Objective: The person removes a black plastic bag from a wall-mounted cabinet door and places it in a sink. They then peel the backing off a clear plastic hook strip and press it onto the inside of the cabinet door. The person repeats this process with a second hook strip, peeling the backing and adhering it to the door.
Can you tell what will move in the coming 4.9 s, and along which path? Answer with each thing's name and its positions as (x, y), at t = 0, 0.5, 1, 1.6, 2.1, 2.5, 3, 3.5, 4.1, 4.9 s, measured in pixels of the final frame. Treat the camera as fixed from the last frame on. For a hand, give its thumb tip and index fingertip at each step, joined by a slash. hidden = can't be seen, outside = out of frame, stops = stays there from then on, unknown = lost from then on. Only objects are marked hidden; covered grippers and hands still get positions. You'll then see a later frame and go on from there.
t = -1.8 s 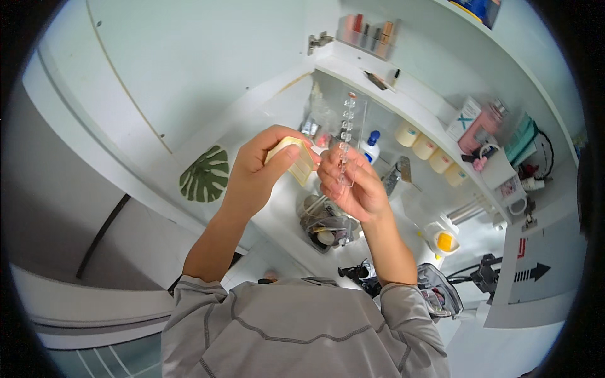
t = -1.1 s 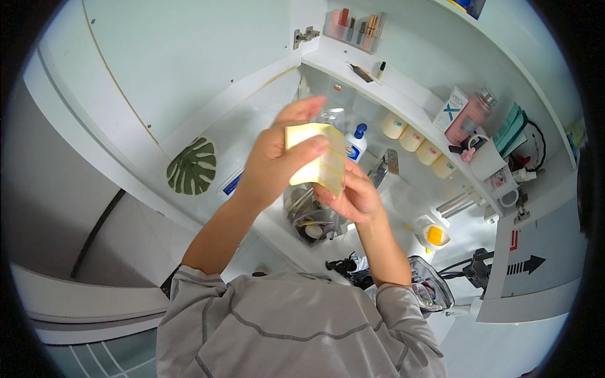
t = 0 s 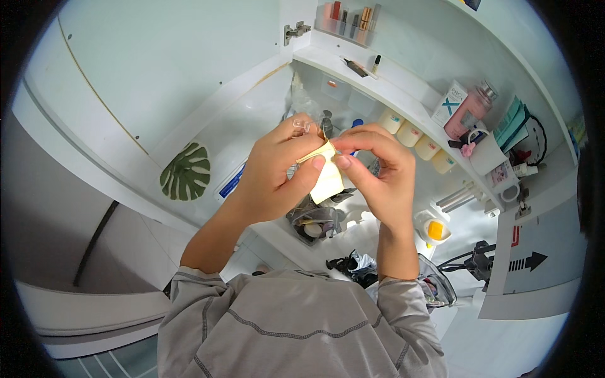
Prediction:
clear plastic hook strip: (301, 129) (294, 129) hidden hidden (234, 192) (262, 189) (271, 191) (268, 191) (261, 192) (186, 205)
yellow adhesive pad sheet: (324, 173) (313, 171) (238, 214) (244, 206) hidden hidden hidden hidden hidden (233, 208)
white adhesive pad: (336, 151) (335, 147) (297, 183) (286, 204) (270, 191) (281, 167) (287, 161) (281, 160) (271, 157) (176, 189)
left hand: (317, 162)/(321, 154) (309, 163)/(311, 159) (234, 210)/(231, 217) (238, 204)/(234, 211) (229, 173)/(241, 157) (253, 158)/(282, 133) (265, 160)/(297, 129) (262, 162)/(294, 128) (254, 158)/(287, 123) (168, 196)/(178, 173)
right hand: (335, 159)/(336, 142) (341, 145)/(339, 144) (306, 180)/(303, 182) (295, 201)/(292, 203) (280, 201)/(280, 194) (285, 184)/(286, 173) (295, 180)/(295, 167) (290, 179)/(291, 167) (281, 181)/(277, 168) (264, 181)/(259, 171)

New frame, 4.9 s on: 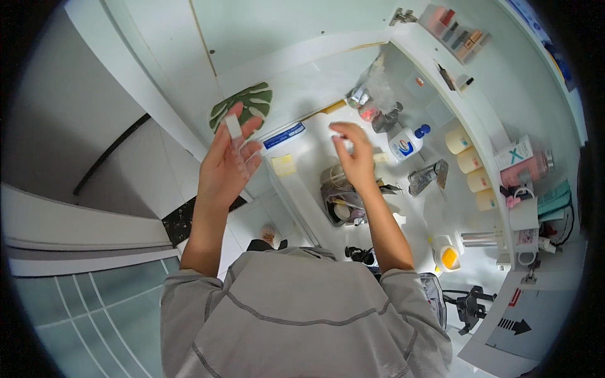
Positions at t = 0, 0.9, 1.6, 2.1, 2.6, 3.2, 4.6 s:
clear plastic hook strip: (239, 147) (273, 177) (274, 178) (273, 151) (362, 137) (433, 160) (420, 137)
white adhesive pad: (233, 126) hidden hidden (275, 131) (375, 104) (453, 125) (438, 97)
white adhesive pad: hidden hidden (309, 155) (323, 155) (371, 181) (431, 191) (420, 175)
left hand: (222, 131)/(241, 109) (280, 175)/(277, 178) (277, 174)/(277, 177) (262, 136)/(286, 130) (361, 98)/(391, 101) (449, 116)/(466, 108) (432, 93)/(451, 81)
right hand: (327, 149)/(325, 137) (289, 166)/(292, 164) (311, 154)/(311, 155) (325, 162)/(327, 157) (377, 198)/(386, 195) (425, 214)/(440, 209) (383, 242)/(420, 180)

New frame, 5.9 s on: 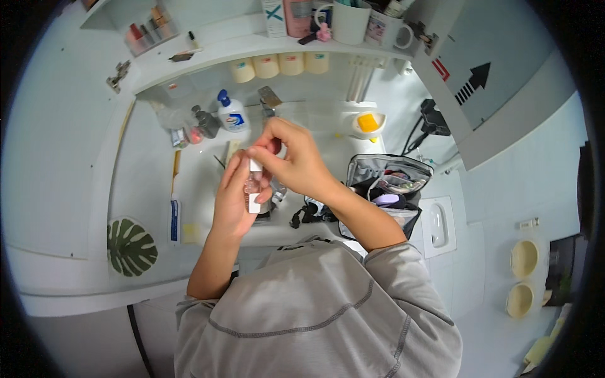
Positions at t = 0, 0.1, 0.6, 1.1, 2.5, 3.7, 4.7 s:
clear plastic hook strip: (253, 184) (282, 182) (357, 179) (348, 185) (341, 168) (338, 158) (333, 184)
white adhesive pad: (255, 164) (285, 160) (370, 160) (359, 165) (348, 155) (343, 140) (343, 166)
white adhesive pad: (254, 203) (280, 202) (351, 196) (346, 203) (337, 190) hidden (329, 203)
left hand: (244, 157)/(256, 155) (274, 160)/(285, 160) (360, 159)/(364, 161) (356, 167)/(357, 168) (340, 157)/(341, 154) (336, 147)/(335, 145) (334, 174)/(335, 173)
right hand: (252, 152)/(265, 150) (284, 147)/(295, 149) (372, 170)/(379, 163) (363, 179)/(368, 172) (352, 160)/(355, 156) (344, 154)/(349, 148) (343, 176)/(347, 175)

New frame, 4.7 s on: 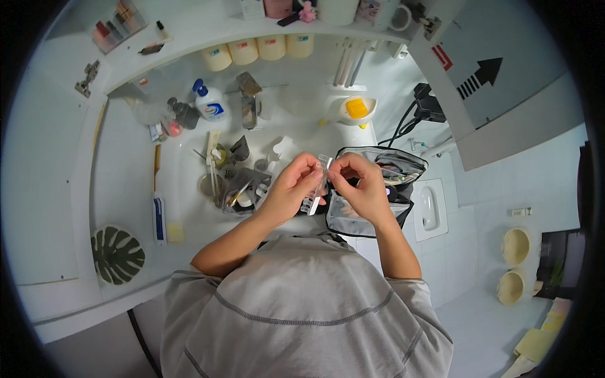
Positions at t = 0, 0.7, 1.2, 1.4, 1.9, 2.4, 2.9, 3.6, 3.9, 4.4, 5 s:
clear plastic hook strip: (318, 184) (236, 241) (230, 227) (228, 203) (243, 191) (246, 190) (244, 192) (240, 194) (243, 190) (240, 185) (245, 176)
white adhesive pad: (329, 164) (286, 169) (267, 171) (261, 172) stops
white adhesive pad: (314, 205) (238, 253) (232, 241) (233, 220) (250, 214) (252, 214) (256, 217) (254, 219) (254, 218) (254, 213) (260, 200)
left hand: (319, 173)/(320, 172) (234, 229)/(238, 233) (223, 215)/(227, 216) (220, 195)/(225, 195) (236, 180)/(239, 177) (237, 176)/(239, 175) (235, 185)/(232, 177) (231, 187)/(227, 178) (233, 184)/(230, 177) (230, 179)/(228, 169) (242, 177)/(232, 170)
right hand: (329, 175)/(333, 174) (297, 177)/(299, 176) (287, 170)/(289, 167) (256, 198)/(259, 193) (254, 227)/(261, 217) (256, 225)/(262, 215) (256, 210)/(266, 210) (254, 208)/(262, 209) (255, 205)/(264, 206) (257, 204)/(264, 205) (260, 194)/(263, 193)

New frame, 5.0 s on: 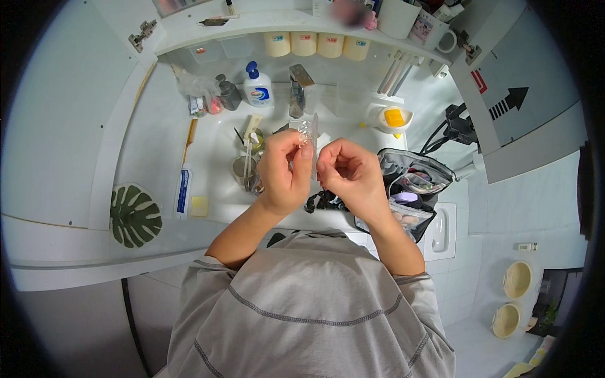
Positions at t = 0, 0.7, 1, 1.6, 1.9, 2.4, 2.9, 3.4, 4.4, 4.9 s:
clear plastic hook strip: (309, 146) (273, 140) (290, 139) (262, 137) (252, 142) (228, 144) (189, 148) (152, 131) (98, 141) (54, 170)
white adhesive pad: (317, 173) (309, 156) (307, 149) hidden hidden hidden hidden hidden hidden hidden
left hand: (306, 147)/(299, 138) (261, 123)/(263, 119) (282, 132)/(280, 127) (248, 129)/(249, 127) (242, 138)/(239, 134) (220, 146)/(213, 139) (188, 153)/(185, 121) (141, 158)/(143, 154) (89, 187)/(87, 190) (53, 203)/(44, 200)
right hand: (318, 167)/(321, 167) (330, 155)/(331, 156) (306, 153)/(309, 155) (340, 157)/(342, 158) (340, 165)/(338, 165) (262, 156)/(258, 142) (204, 165)/(197, 157) (155, 133)/(162, 117) (113, 114)/(112, 106) (66, 136)/(61, 131)

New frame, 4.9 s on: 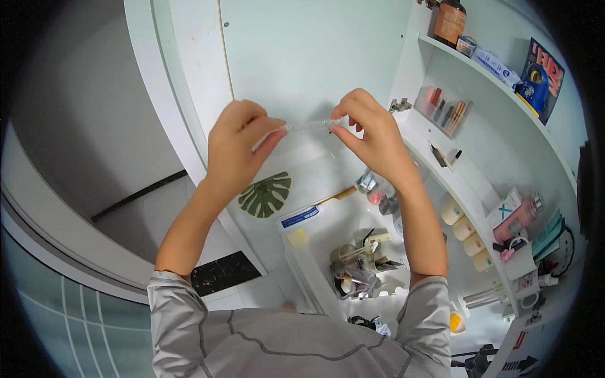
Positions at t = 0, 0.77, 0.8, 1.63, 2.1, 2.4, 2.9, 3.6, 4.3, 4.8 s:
clear plastic hook strip: (308, 126) (273, 21) (273, 20) (270, 18) stops
left hand: (277, 132)/(277, 123) (248, 25)/(243, 18) (249, 24)/(244, 17) (241, 22)/(238, 17) (238, 22)/(234, 17) (238, 22)/(234, 17) (239, 24)/(237, 19) (242, 23)/(241, 16) (243, 22)/(241, 15) (241, 22)/(243, 11)
right hand: (339, 125)/(341, 119) (305, 21)/(307, 16) (304, 20)/(306, 14) (299, 15)/(300, 10) stops

